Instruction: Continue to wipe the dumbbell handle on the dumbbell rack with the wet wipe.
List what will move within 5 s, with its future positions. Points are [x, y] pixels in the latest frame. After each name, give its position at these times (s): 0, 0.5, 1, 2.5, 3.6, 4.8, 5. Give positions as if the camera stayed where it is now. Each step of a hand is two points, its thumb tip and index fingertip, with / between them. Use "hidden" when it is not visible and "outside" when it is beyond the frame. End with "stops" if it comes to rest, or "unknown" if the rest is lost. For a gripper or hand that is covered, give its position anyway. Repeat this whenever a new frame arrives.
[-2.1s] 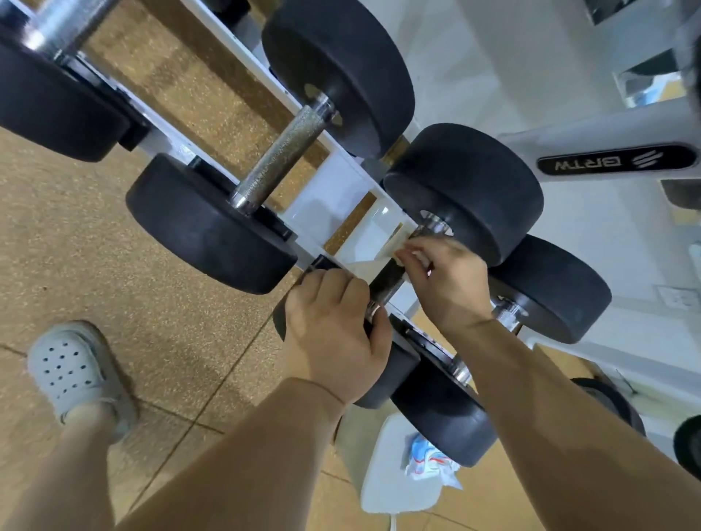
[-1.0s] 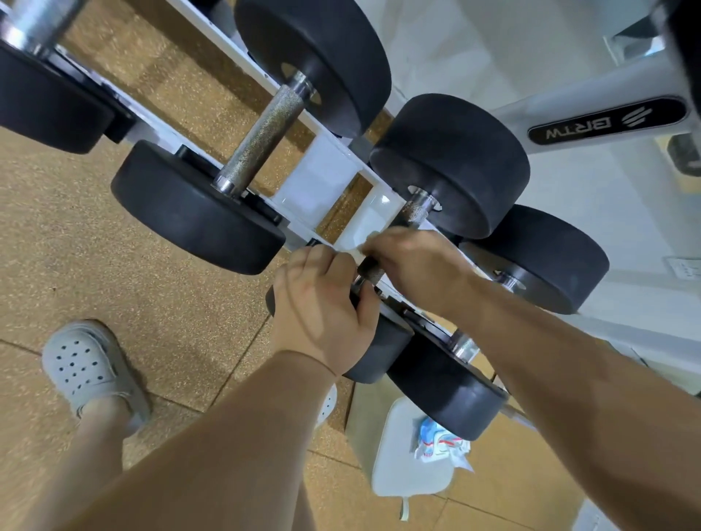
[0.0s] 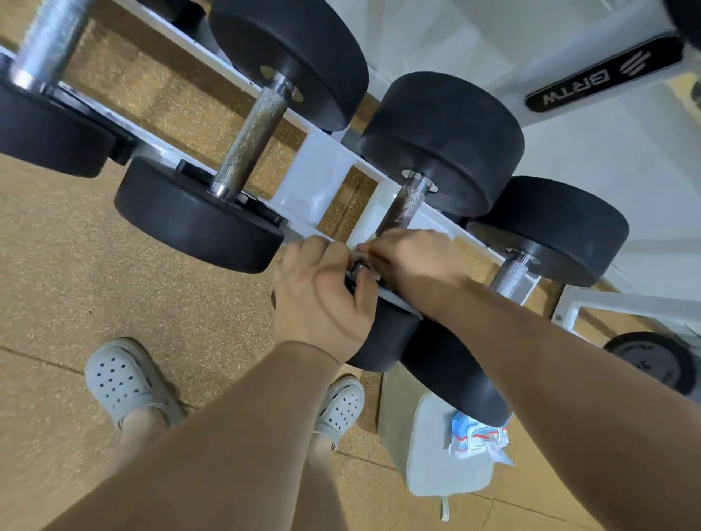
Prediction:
small crumpled stained wet wipe: [379, 219] [388, 205] [415, 210] [420, 203] [390, 252] [405, 212] [380, 250]
right hand: [362, 255]/[356, 254] [392, 200]/[392, 215] [420, 215]/[417, 213] [423, 210]/[419, 208] [388, 256]/[396, 263] [419, 203]/[419, 215] [381, 252]/[387, 261]

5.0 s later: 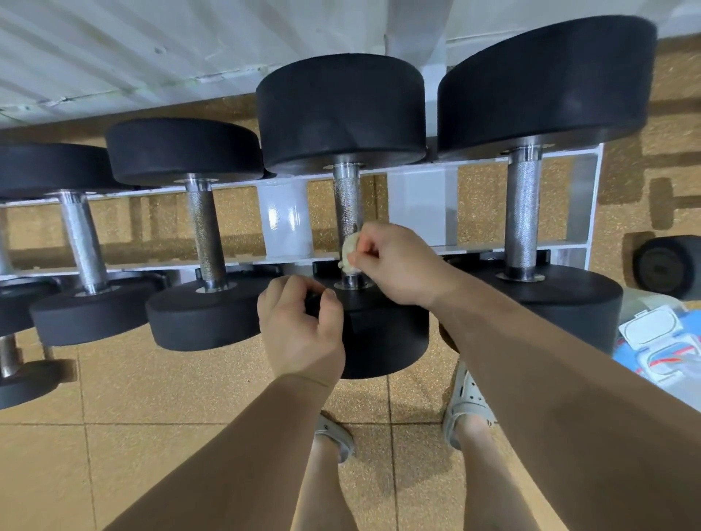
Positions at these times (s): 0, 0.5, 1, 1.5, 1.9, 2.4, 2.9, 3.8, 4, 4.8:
small crumpled stained wet wipe: [349, 252] [344, 228] [361, 271] [224, 252] [191, 243] [184, 221] [178, 214] [177, 212] [185, 257] [178, 227]
left hand: [324, 291]/[327, 298] [324, 291]/[326, 298] [322, 289]/[326, 294] [190, 320]/[186, 314] [145, 277]/[146, 307] [148, 280]/[149, 308] [150, 283]/[148, 309] [107, 276]/[141, 307] [105, 275]/[141, 305] [107, 291]/[121, 311]
right hand: [352, 252]/[363, 257] [344, 230]/[357, 235] [376, 271]/[385, 273] [227, 247]/[230, 251] [197, 234]/[198, 239] [184, 223]/[191, 219] [185, 212]/[185, 213] [183, 203]/[185, 209] [191, 265]/[190, 266] [181, 230]/[183, 226]

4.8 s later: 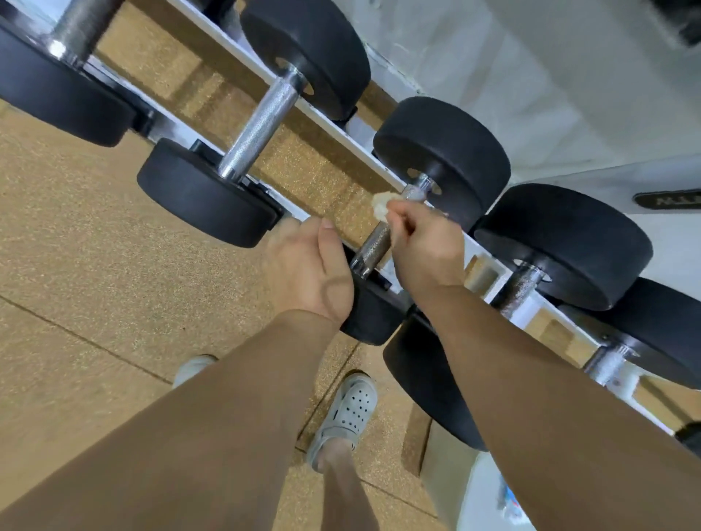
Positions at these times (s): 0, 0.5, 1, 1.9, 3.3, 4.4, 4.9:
small crumpled stained wet wipe: [384, 205] [380, 202] [352, 238] [370, 212] [353, 236] [414, 231] [383, 237]
left hand: [318, 223]/[325, 254] [320, 222]/[327, 251] [333, 246]/[313, 263] [337, 251]/[313, 262] [334, 248]/[313, 261] [390, 232]/[414, 211] [361, 234]/[391, 194]
right hand: [390, 213]/[384, 205] [390, 209]/[383, 204] [370, 247]/[363, 245] [404, 210]/[387, 217] [370, 229]/[369, 243] [436, 241]/[432, 230] [386, 234]/[385, 222]

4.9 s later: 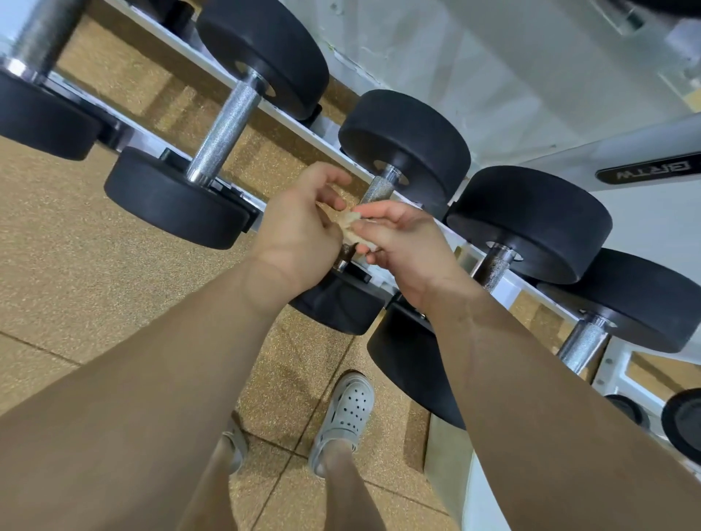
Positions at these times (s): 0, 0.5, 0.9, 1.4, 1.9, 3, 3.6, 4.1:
small crumpled stained wet wipe: [350, 227] [363, 213] [388, 214] [385, 229] [367, 231] [357, 233] [370, 217] [347, 256]
left hand: [329, 225]/[353, 183] [369, 224]/[364, 212] [367, 202]/[373, 219] [368, 207]/[370, 218] [351, 261]/[323, 249] [352, 261]/[324, 258] [350, 260]/[324, 258] [347, 253]/[324, 257]
right hand: [354, 224]/[353, 213] [387, 207]/[380, 205] [407, 214]/[417, 205] [385, 221]/[393, 231] [367, 223]/[367, 231] [367, 226]/[369, 225] [382, 206]/[382, 203] [360, 243]/[357, 240]

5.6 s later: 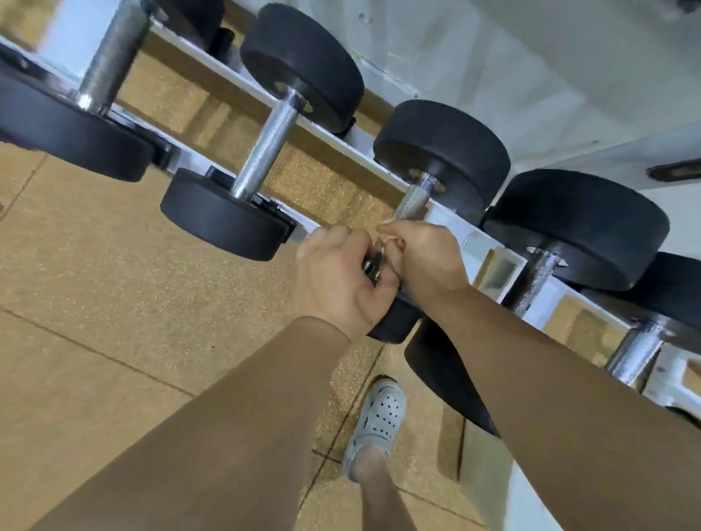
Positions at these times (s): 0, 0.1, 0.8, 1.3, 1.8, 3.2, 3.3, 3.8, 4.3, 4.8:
small crumpled stained wet wipe: [387, 240] [382, 245] [389, 208] [383, 250] [476, 225] [223, 128] [234, 128] [247, 143] [251, 138] [240, 163]
left hand: [383, 263]/[364, 267] [384, 264]/[367, 265] [372, 263]/[362, 266] [372, 261]/[363, 260] [459, 219]/[466, 218] [225, 120]/[234, 111] [231, 133]/[248, 113] [224, 153]/[212, 150] [178, 189]/[174, 175] [187, 185]/[193, 179]
right hand: [391, 244]/[378, 240] [389, 251]/[379, 260] [399, 217]/[387, 216] [390, 258]/[400, 277] [479, 198]/[460, 221] [219, 104]/[234, 106] [218, 129]/[242, 111] [264, 132]/[252, 120] [247, 145]/[258, 123] [247, 158]/[245, 155]

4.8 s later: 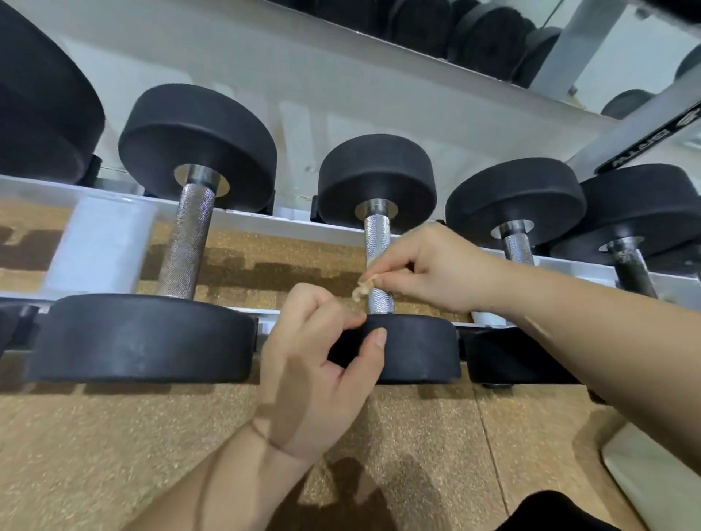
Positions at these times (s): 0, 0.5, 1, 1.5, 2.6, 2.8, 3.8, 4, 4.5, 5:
small crumpled stained wet wipe: [364, 289] [365, 302] [364, 299] [366, 303] [418, 240] [393, 241] [373, 244] [371, 278] [361, 297] [359, 293]
left hand: [371, 324]/[355, 320] [374, 324]/[352, 324] [376, 323]/[353, 325] [377, 324]/[355, 324] [378, 323]/[353, 327] [379, 323]/[352, 328] [379, 328]/[352, 332] [381, 330]/[353, 325] [369, 352]/[356, 316] [367, 351]/[358, 313]
right hand: [374, 278]/[365, 278] [378, 296]/[367, 292] [376, 294]/[363, 289] [373, 295]/[359, 293] [404, 253]/[416, 248] [380, 248]/[387, 222] [371, 233]/[374, 234] [373, 275]/[385, 274] [363, 294]/[379, 296] [367, 286]/[370, 287]

